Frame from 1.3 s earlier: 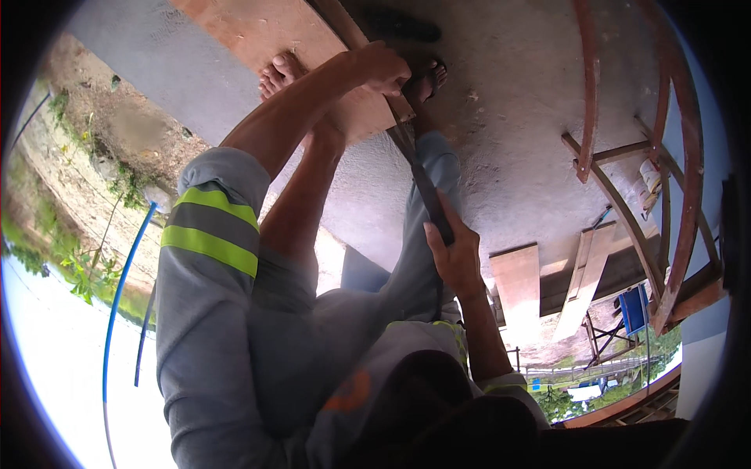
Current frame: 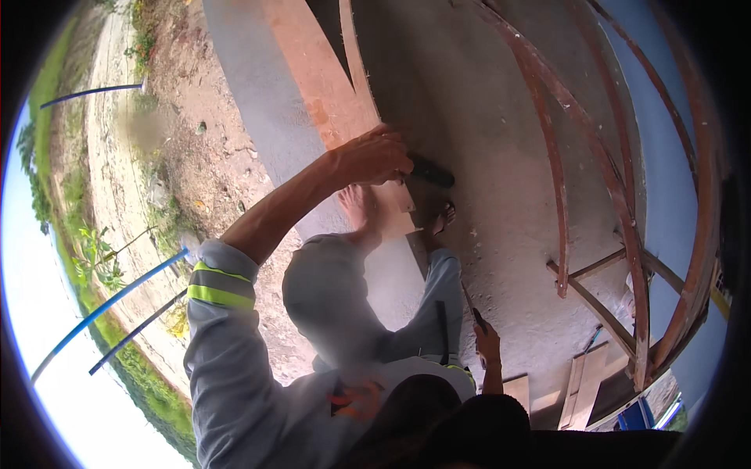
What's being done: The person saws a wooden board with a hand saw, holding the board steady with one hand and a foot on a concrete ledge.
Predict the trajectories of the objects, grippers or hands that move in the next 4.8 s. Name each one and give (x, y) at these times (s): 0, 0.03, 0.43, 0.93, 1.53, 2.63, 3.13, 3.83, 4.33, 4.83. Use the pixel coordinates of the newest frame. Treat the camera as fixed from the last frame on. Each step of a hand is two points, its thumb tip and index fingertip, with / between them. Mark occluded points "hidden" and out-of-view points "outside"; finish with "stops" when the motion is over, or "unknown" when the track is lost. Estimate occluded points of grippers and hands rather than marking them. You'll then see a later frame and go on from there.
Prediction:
hand saw with black handle: (473, 308) (469, 309) (497, 305) (485, 273) (485, 291) (473, 284) (470, 282) (483, 243) (302, 155) (306, 157)
thin wooden strip: (357, 68) (336, 66) (267, 151) (309, 156) stops
wide wooden board: (323, 82) (323, 82) (323, 82) (323, 82) (353, 134) (357, 137) (348, 137) (335, 122) (335, 120) (276, 111)
left hand: (395, 183)/(393, 176) (381, 182)/(379, 176) (326, 231)/(326, 230) (361, 198)/(365, 187) (409, 236)/(407, 234) (408, 232)/(406, 233) (413, 241)/(411, 242) (403, 229)/(399, 226) (429, 248)/(431, 238) (462, 255)/(469, 245)
right hand: (473, 322)/(477, 315) (472, 325)/(475, 319) (498, 319)/(502, 316) (490, 298)/(497, 291) (484, 310)/(486, 309) (469, 301)/(479, 291) (465, 300)/(475, 290) (476, 285)/(485, 270) (325, 208)/(316, 178) (503, 212)/(487, 208)

